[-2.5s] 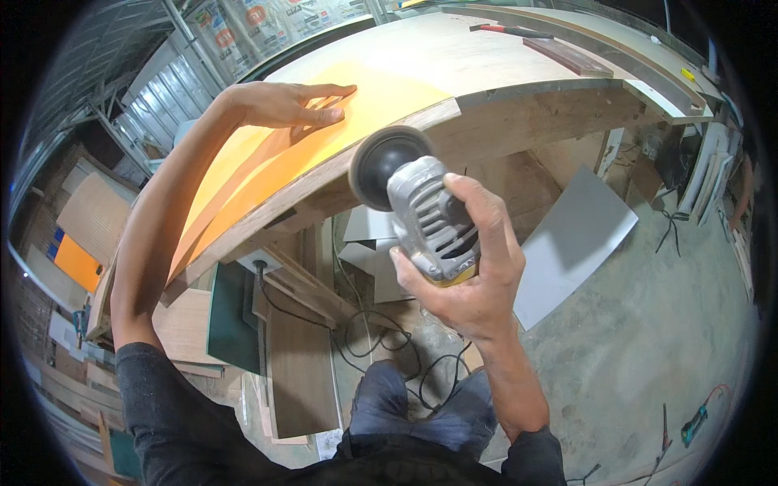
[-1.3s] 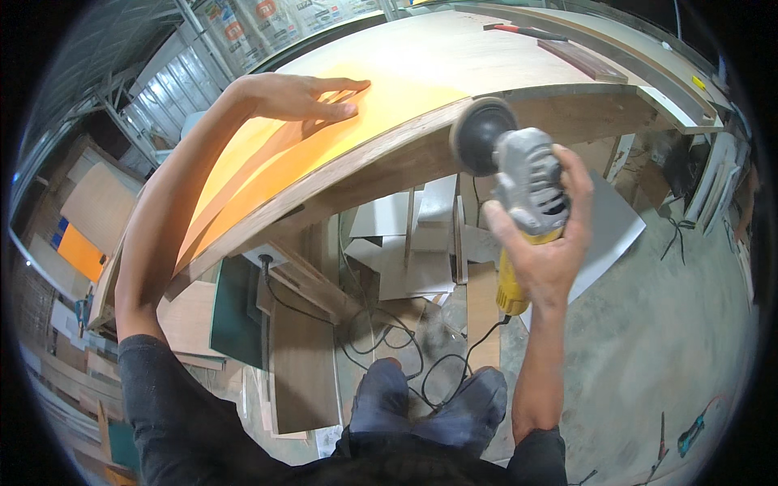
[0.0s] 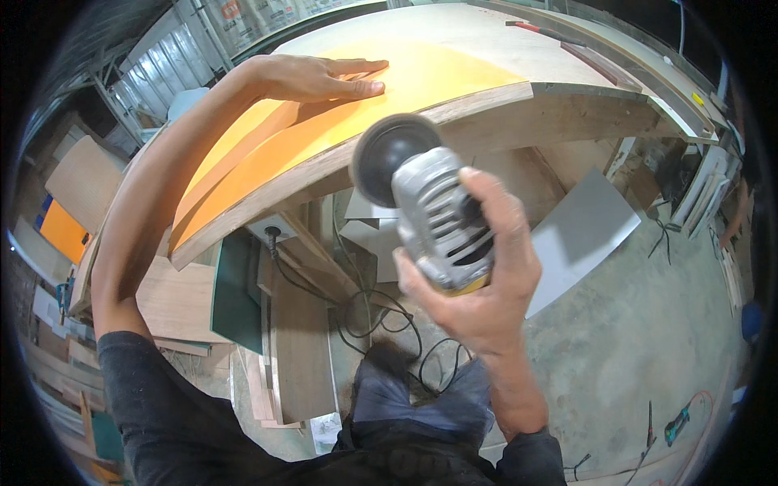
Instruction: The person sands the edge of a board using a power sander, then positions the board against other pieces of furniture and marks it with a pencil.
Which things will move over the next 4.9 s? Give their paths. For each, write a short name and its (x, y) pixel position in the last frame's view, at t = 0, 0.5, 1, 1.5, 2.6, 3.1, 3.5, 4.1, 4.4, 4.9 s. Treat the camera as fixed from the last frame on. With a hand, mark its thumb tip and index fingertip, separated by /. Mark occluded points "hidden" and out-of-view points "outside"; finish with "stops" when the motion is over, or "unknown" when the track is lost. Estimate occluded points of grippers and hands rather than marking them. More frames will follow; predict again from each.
yellow and grey angle grinder sander: (438, 213) (411, 233) (488, 200) (365, 244) (341, 269) (350, 268) (256, 307) (244, 317) (277, 297) (231, 318)
left hand: (380, 96)/(376, 64) (346, 103)/(349, 69) (353, 104)/(355, 69) (320, 112)/(328, 78) (286, 126)/(300, 93) (272, 131)/(282, 98) (269, 135)/(283, 100) (274, 135)/(286, 98) stops
right hand: (416, 257)/(468, 176) (392, 277)/(438, 187) (454, 223)/(522, 146) (352, 282)/(384, 200) (328, 295)/(356, 219) (336, 286)/(372, 207) (266, 331)/(255, 275) (252, 339)/(236, 290) (277, 316)/(274, 252) (242, 333)/(215, 284)

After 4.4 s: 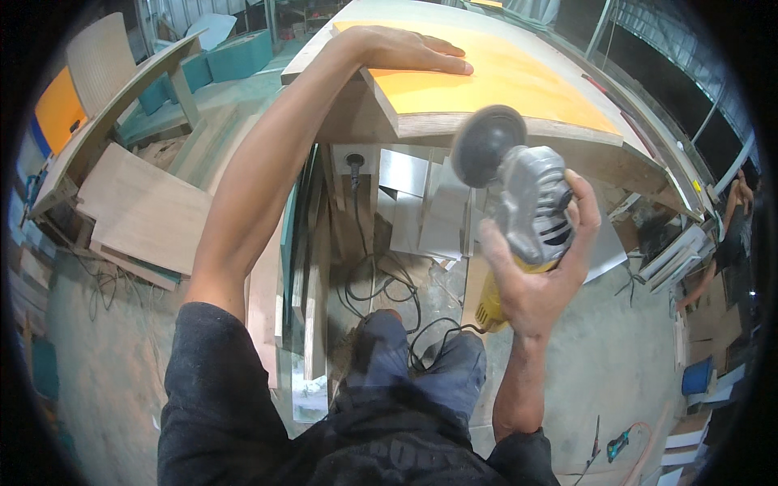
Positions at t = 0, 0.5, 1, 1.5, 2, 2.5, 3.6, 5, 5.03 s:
yellow and grey angle grinder sander: (526, 209) (485, 215) (464, 217) (473, 212) (465, 210) (513, 206) (564, 195) (612, 187) (613, 188)
left hand: (467, 79)/(452, 50) (469, 79)/(456, 51) (471, 78)/(458, 53) (472, 78)/(456, 52) (471, 78)/(454, 52) (467, 74)/(451, 47) (480, 76)/(464, 52) (510, 77)/(496, 56) (510, 77)/(495, 56)
right hand: (492, 230)/(566, 174) (449, 240)/(534, 173) (428, 254)/(507, 180) (444, 246)/(513, 155) (435, 247)/(504, 160) (479, 238)/(552, 160) (534, 221)/(591, 167) (594, 200)/(630, 165) (595, 200)/(631, 165)

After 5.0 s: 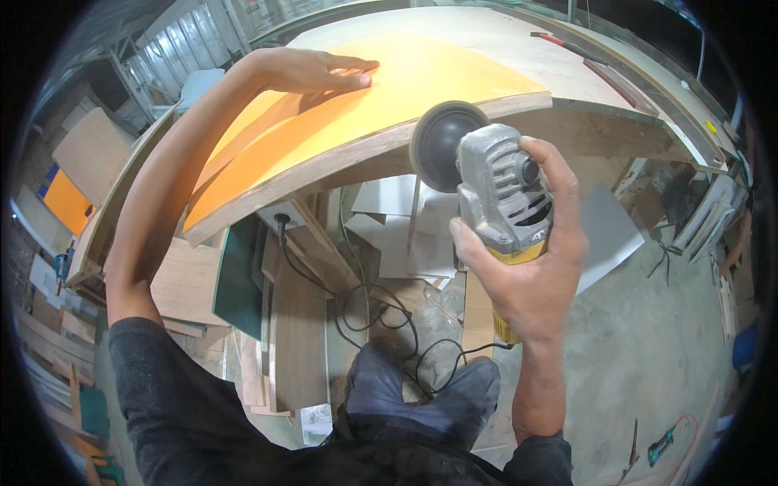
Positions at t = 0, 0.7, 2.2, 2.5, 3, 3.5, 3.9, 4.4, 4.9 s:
yellow and grey angle grinder sander: (498, 194) (472, 196) (562, 165) (579, 163) (544, 171) (589, 162) (529, 174) (581, 162) (525, 173)
left hand: (370, 86)/(371, 63) (421, 71)/(413, 53) unknown
right hand: (472, 222)/(525, 142) (453, 242)/(502, 154) (537, 195)/(581, 131) (559, 177)/(601, 124) (525, 208)/(567, 139) (571, 175)/(609, 124) (515, 217)/(556, 139) (563, 178)/(601, 122) (508, 215)/(550, 137)

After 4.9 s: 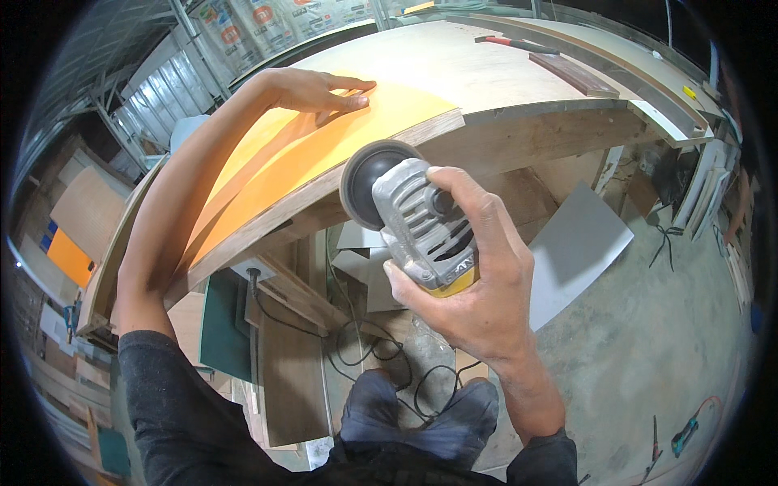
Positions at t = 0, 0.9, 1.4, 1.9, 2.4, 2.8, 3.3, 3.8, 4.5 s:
yellow and grey angle grinder sander: (419, 221) (463, 199) (526, 203) (375, 245) (431, 218) (364, 260) (369, 248) (407, 266) (340, 261)
left hand: (370, 106)/(371, 85) (371, 104)/(370, 86) (369, 106)/(370, 86) (355, 116)/(348, 95) (358, 119)/(347, 93) (345, 122)/(341, 99) (327, 133)/(327, 102) (331, 128)/(331, 100) (326, 133)/(327, 101)
right hand: (410, 268)/(443, 173) (447, 235)/(487, 151) (501, 211)/(544, 141) (369, 292)/(395, 201) (417, 249)/(454, 160) (360, 303)/(378, 212) (359, 283)/(383, 194) (380, 291)/(424, 200) (337, 297)/(351, 206)

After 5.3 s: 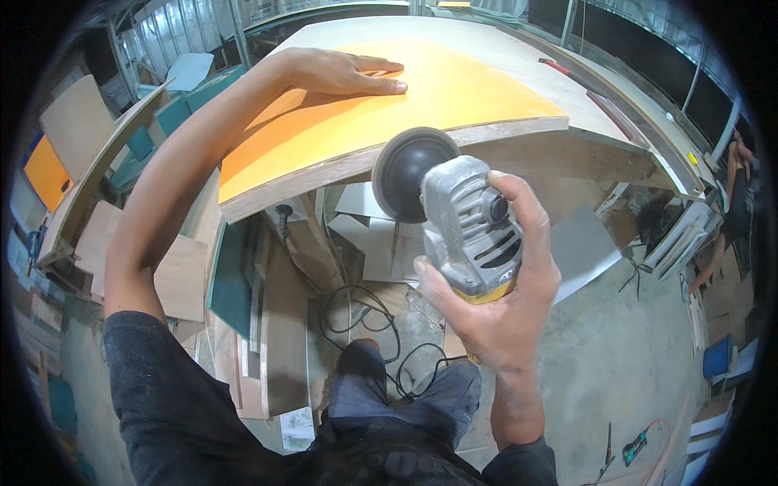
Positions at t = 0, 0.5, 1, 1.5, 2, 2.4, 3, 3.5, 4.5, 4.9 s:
yellow and grey angle grinder sander: (462, 225) (513, 221) (403, 248) (466, 228) (345, 267) (394, 246) (322, 275) (380, 260) (357, 277) (287, 292)
left hand: (400, 94)/(396, 67) (405, 97)/(394, 66) (346, 99)/(350, 73) (346, 101)/(344, 74) (342, 100)/(348, 75) (343, 102)/(347, 76) (348, 100)/(355, 74) stops
right hand: (436, 264)/(495, 179) (483, 238)/(544, 170) (379, 290)/(430, 199) (437, 256)/(503, 174) (335, 309)/(367, 217) (376, 285)/(427, 189) (313, 314)/(338, 222) (360, 292)/(414, 196) (332, 297)/(384, 200) (282, 321)/(295, 232)

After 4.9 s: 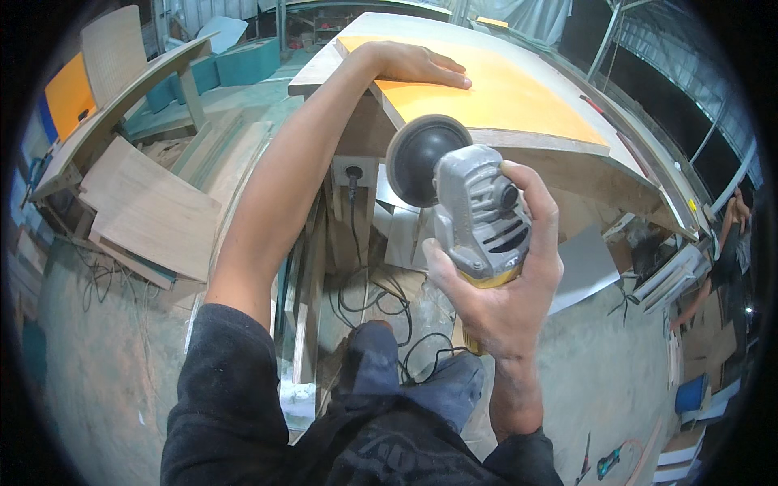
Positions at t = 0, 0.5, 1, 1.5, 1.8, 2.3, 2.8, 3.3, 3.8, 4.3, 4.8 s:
yellow and grey angle grinder sander: (474, 214) (488, 219) (545, 253) (533, 383) (519, 418) (516, 452) outside (683, 415) (676, 183) (637, 156) (584, 135)
orange-yellow laminated board: (479, 92) (479, 92) (479, 92) (479, 92) (479, 92) (479, 92) (479, 92) (447, 124) (477, 81) outside outside
left hand: (471, 90)/(457, 69) (471, 89)/(457, 67) (462, 80)/(448, 65) (464, 136)/(448, 104) (507, 148)/(497, 97) (581, 151)/(583, 132) (599, 149)/(584, 145) (352, 125)/(307, 170) (407, 50)/(408, 78) outside outside
right hand: (444, 246)/(508, 165) (457, 244)/(526, 168) (536, 244)/(587, 200) (559, 361)/(549, 353) (551, 405)/(537, 392) (548, 445)/(533, 430) outside/(570, 478) (701, 397)/(672, 387) (684, 168)/(653, 164) (643, 146)/(621, 139) (590, 125)/(574, 121)

